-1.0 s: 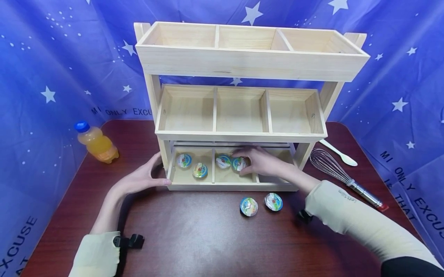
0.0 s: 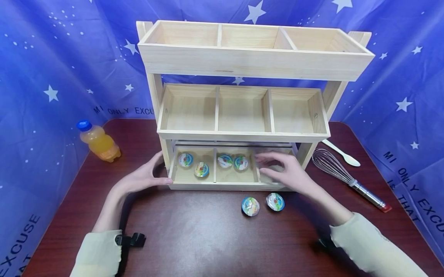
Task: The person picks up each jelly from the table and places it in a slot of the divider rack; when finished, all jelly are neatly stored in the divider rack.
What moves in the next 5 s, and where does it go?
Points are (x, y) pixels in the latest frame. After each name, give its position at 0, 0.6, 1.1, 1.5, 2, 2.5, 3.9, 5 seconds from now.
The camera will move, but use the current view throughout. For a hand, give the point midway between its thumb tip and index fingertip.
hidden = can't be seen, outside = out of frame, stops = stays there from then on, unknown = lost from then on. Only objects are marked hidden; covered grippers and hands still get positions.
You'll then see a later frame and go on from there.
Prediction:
small jelly cup with colorful lid: (275, 202) (275, 202) (275, 202) (275, 202) (275, 202) (275, 200) (272, 162) (266, 158)
right hand: (262, 165) (278, 184) (282, 194) (278, 200) (276, 205) (275, 202) (272, 164) (266, 161)

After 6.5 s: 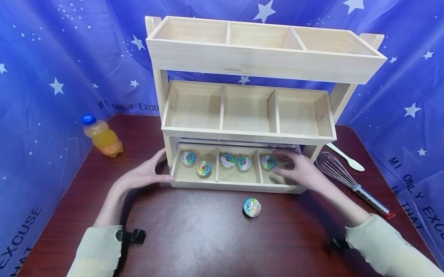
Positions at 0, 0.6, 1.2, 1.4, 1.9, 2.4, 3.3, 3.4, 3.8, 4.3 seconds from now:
small jelly cup with colorful lid: (252, 207) (252, 207) (252, 207) (252, 207) (252, 207) (252, 208) (254, 209) (256, 210) (269, 202) (281, 185)
right hand: (277, 162) (274, 169) (262, 191) (261, 196) (256, 206) (254, 208) (254, 212) (256, 212) (269, 204) (282, 188)

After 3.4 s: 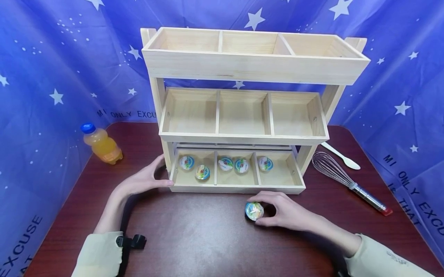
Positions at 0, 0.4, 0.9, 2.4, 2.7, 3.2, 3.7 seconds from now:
small jelly cup with colorful lid: (255, 211) (266, 202) (278, 186) (281, 174) stops
right hand: (255, 213) (267, 204) (279, 188) (285, 175) (282, 176) (281, 176) (287, 171)

